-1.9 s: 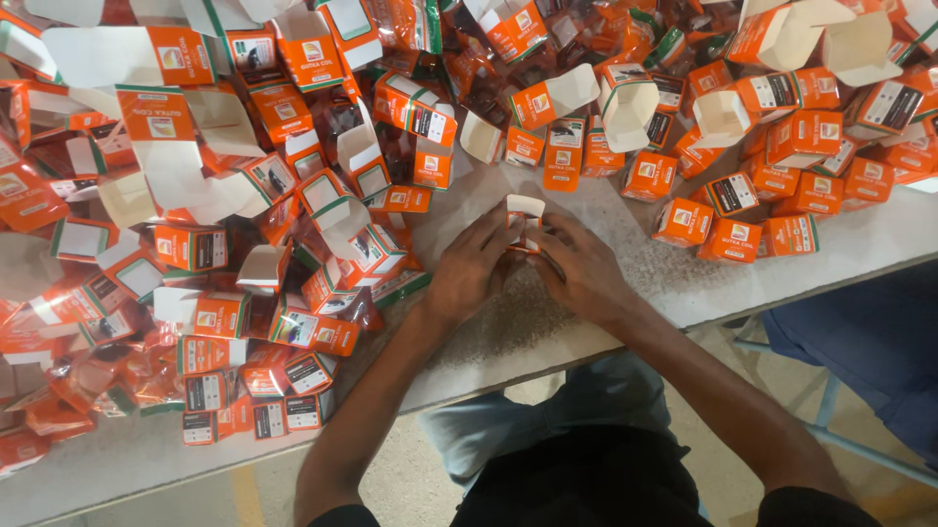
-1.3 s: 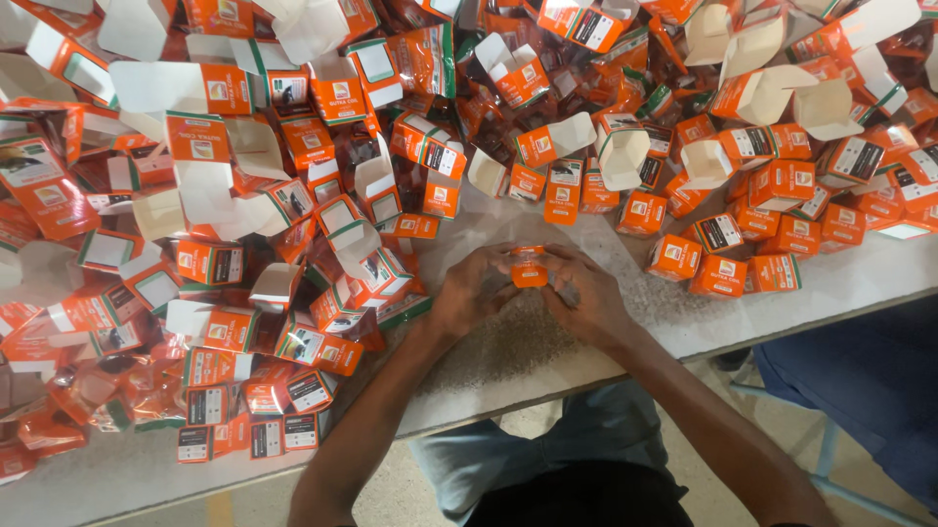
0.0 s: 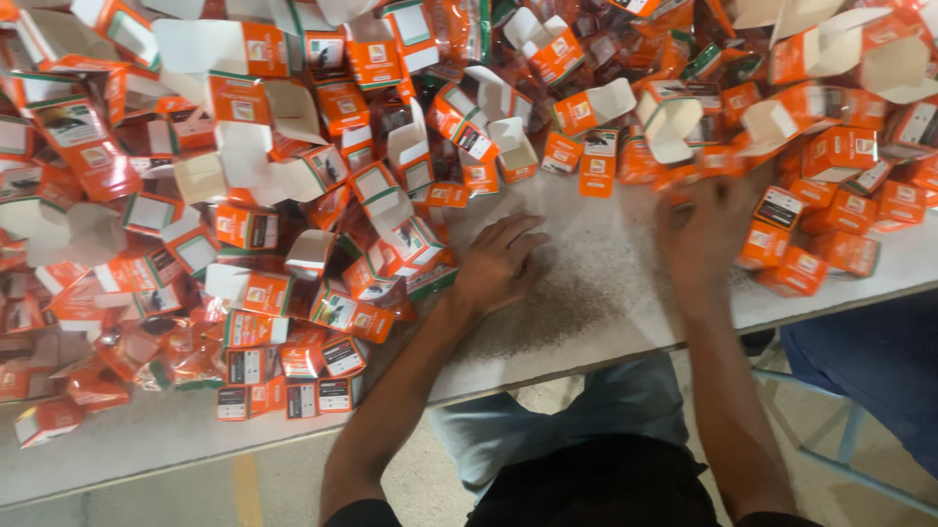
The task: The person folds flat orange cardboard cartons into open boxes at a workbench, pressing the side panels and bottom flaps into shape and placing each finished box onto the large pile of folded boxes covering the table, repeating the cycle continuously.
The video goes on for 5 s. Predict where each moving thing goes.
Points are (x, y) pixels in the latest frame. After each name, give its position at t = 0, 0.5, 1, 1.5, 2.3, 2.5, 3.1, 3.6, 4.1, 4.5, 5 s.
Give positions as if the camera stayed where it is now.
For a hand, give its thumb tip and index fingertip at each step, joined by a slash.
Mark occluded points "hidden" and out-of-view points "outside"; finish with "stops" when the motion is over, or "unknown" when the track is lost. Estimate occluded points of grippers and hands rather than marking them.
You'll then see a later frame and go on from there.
small orange carton: (701, 173) (728, 172) stops
small orange carton: (513, 149) (515, 149) (491, 197) (517, 216) (559, 246) (556, 243) (554, 247) (554, 240) (554, 235) (553, 231) (552, 243)
orange and green plastic pouch: hidden hidden hidden hidden (590, 219) (565, 237) (554, 247) (553, 244) hidden hidden hidden
left hand: (528, 262)/(544, 235) (529, 246)/(525, 219) (519, 218)/(483, 186) (536, 246)/(508, 202) (562, 283)/(544, 228) (563, 286)/(547, 231) (558, 281)/(542, 224) (552, 279)/(539, 220) (552, 262)/(546, 226) (548, 266)/(548, 227) (541, 267)/(545, 252)
right hand: (669, 198)/(685, 192) (528, 186)/(529, 154) (533, 183)/(524, 131) (533, 178)/(537, 135) (589, 235)/(599, 228) (569, 259)/(577, 238) (556, 263)/(566, 243) (536, 298)/(556, 235) (556, 270)/(563, 225) (561, 269)/(556, 228) (562, 264)/(569, 248)

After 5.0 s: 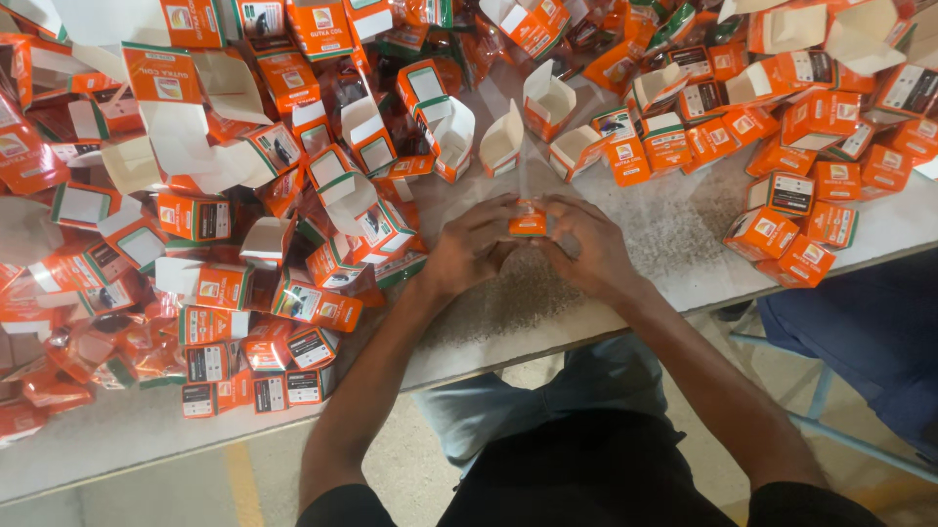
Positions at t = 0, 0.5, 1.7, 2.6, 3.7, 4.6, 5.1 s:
small orange carton: (528, 220) (527, 222) (634, 175) stops
small orange carton: (501, 142) (501, 142) (510, 210) (538, 227) (535, 218) (539, 229) (536, 227)
orange and green plastic pouch: (616, 62) (616, 62) (622, 42) (550, 218) (539, 223) hidden hidden
left hand: (519, 244)/(521, 229) (517, 251)/(523, 230) (529, 220)/(520, 201) (553, 265)/(545, 177) (549, 248)/(511, 188) (525, 260)/(526, 239) (522, 259)/(533, 229)
right hand: (539, 240)/(546, 224) (535, 239)/(531, 216) (589, 55)/(636, 9) (554, 252)/(563, 233) (537, 264)/(552, 205) (558, 252)/(563, 247) (549, 245)/(546, 227)

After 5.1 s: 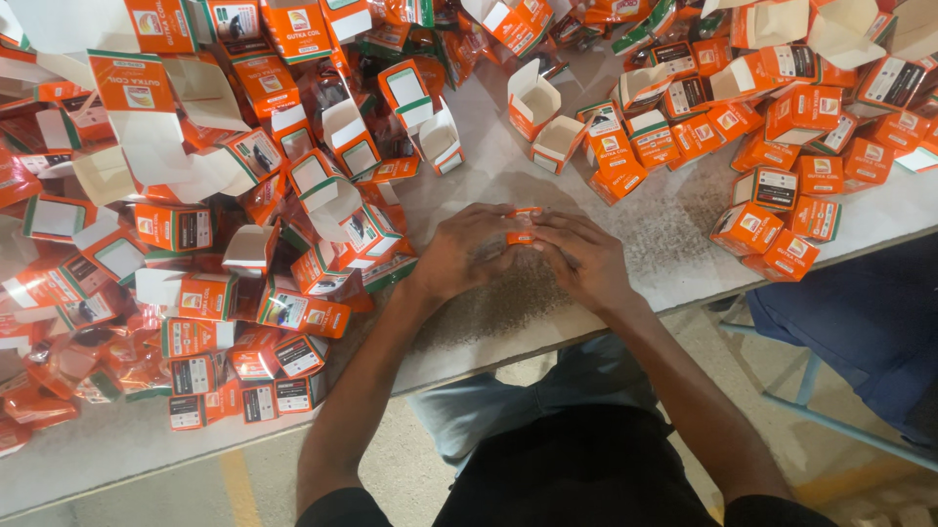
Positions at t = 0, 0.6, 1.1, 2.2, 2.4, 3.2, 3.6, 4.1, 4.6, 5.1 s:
small orange carton: (522, 228) (525, 230) (593, 194) stops
small orange carton: (438, 139) (438, 139) (438, 137) (512, 217) (522, 242) (518, 239) (517, 230) (515, 228) (519, 220) (512, 220)
orange and green plastic pouch: hidden hidden hidden (572, 176) (535, 223) (530, 226) (534, 216) (533, 217) (533, 206) (527, 222)
left hand: (510, 257)/(521, 228) (517, 259)/(517, 243) (458, 169)/(439, 153) (539, 249)/(523, 169) (536, 266)/(530, 175) (536, 273)/(532, 178) (538, 265)/(533, 180) (536, 263)/(536, 185) (538, 248)/(532, 167) (540, 261)/(532, 176)
right hand: (538, 244)/(534, 225) (536, 254)/(531, 241) (570, 231)/(575, 205) (569, 191)/(592, 139) (547, 238)/(554, 210) (550, 263)/(537, 221) (546, 259)/(533, 230) (535, 252)/(532, 230) (537, 232)/(532, 200) (533, 240)/(531, 215)

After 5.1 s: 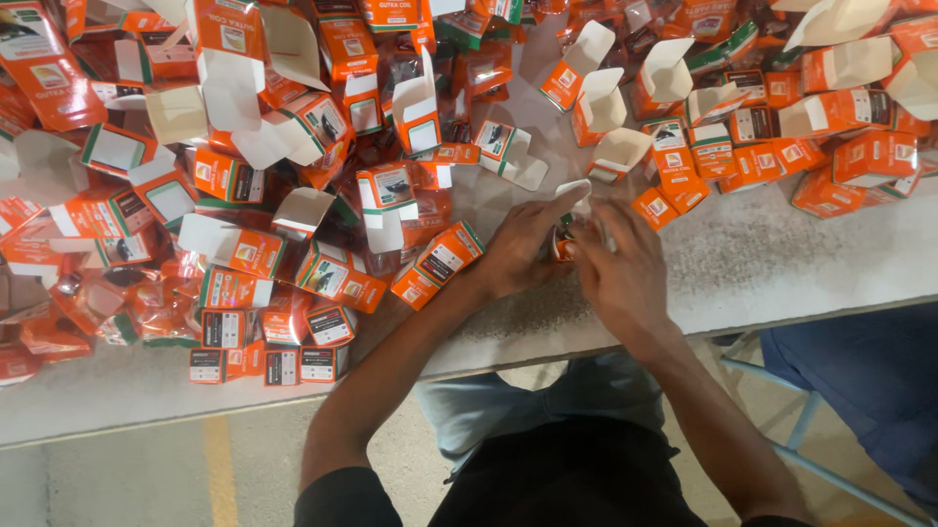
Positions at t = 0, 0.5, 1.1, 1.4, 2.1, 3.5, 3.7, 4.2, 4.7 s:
small orange carton: (569, 222) (576, 227) (579, 227) (586, 229) (592, 217) (591, 246) stops
left hand: (572, 269)/(581, 184) (572, 271)/(588, 187) (576, 272)/(579, 186) (572, 273)/(577, 195) (564, 258)/(559, 211) (552, 268)/(565, 251) (552, 271)/(555, 249) (554, 269)/(566, 246) (545, 273)/(559, 259)
right hand: (572, 247)/(574, 222) (570, 244)/(577, 228) (561, 282)/(578, 228) (558, 289)/(579, 236) (574, 261)/(584, 212) (576, 268)/(586, 260) (582, 275)/(591, 265) (583, 262)/(581, 245) (570, 276)/(575, 260)

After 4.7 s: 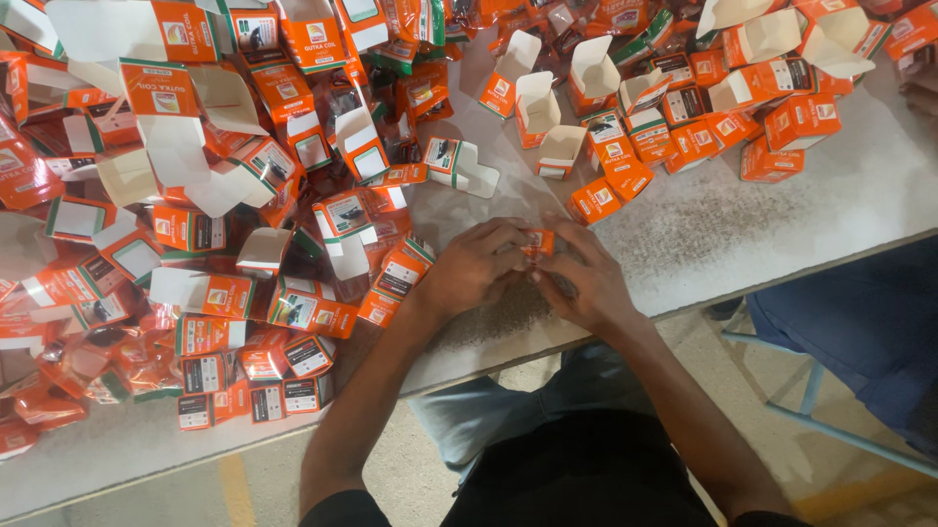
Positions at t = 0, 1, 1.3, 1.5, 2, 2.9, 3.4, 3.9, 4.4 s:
small orange carton: (538, 244) (604, 240) (626, 238) stops
small orange carton: (459, 165) (511, 237) (517, 218) (520, 209) (519, 217) (526, 231) (524, 223) (524, 208) (530, 215)
orange and green plastic pouch: hidden hidden (524, 97) (598, 182) (535, 222) (532, 236) (530, 225) (523, 213) (533, 222)
left hand: (517, 276)/(527, 260) (512, 271)/(529, 224) (529, 244)/(527, 190) (541, 241)/(520, 160) (534, 261)/(520, 163) (542, 270)/(535, 177) (537, 262)/(527, 168) (534, 243)/(497, 174) (532, 255)/(526, 206)
right hand: (540, 275)/(542, 259) (424, 94)/(400, 65) (518, 86)/(535, 64) (597, 174)/(624, 142) (538, 261)/(524, 212) (541, 242)/(533, 223) (524, 269)/(526, 223) (519, 261)/(538, 196) (540, 252)/(554, 206)

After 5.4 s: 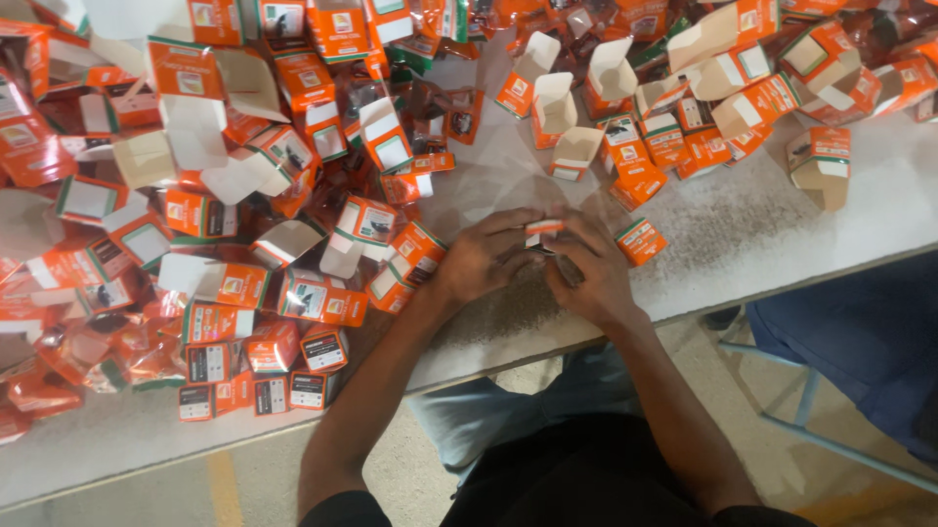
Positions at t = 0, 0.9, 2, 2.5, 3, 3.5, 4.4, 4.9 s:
small orange carton: (544, 234) (541, 239) (553, 243) (589, 221) (628, 197) stops
small orange carton: (575, 152) (575, 152) (575, 152) (574, 151) (498, 218) (546, 226) (537, 225) (533, 238)
orange and green plastic pouch: hidden hidden hidden hidden hidden (573, 141) (542, 228) (539, 241)
left hand: (535, 264)/(538, 232) (527, 264)/(532, 246) (525, 275)/(542, 250) (523, 239)/(519, 194) (526, 247)/(492, 175) (562, 260)/(538, 193) (547, 254)/(541, 203) (544, 266)/(540, 210)
right hand: (550, 258)/(549, 240) (546, 253)/(546, 238) (557, 269)/(563, 253) (571, 197)/(584, 154) (495, 151)/(490, 112) (571, 161)/(560, 119) (542, 263)/(549, 213) (548, 239)/(548, 225)

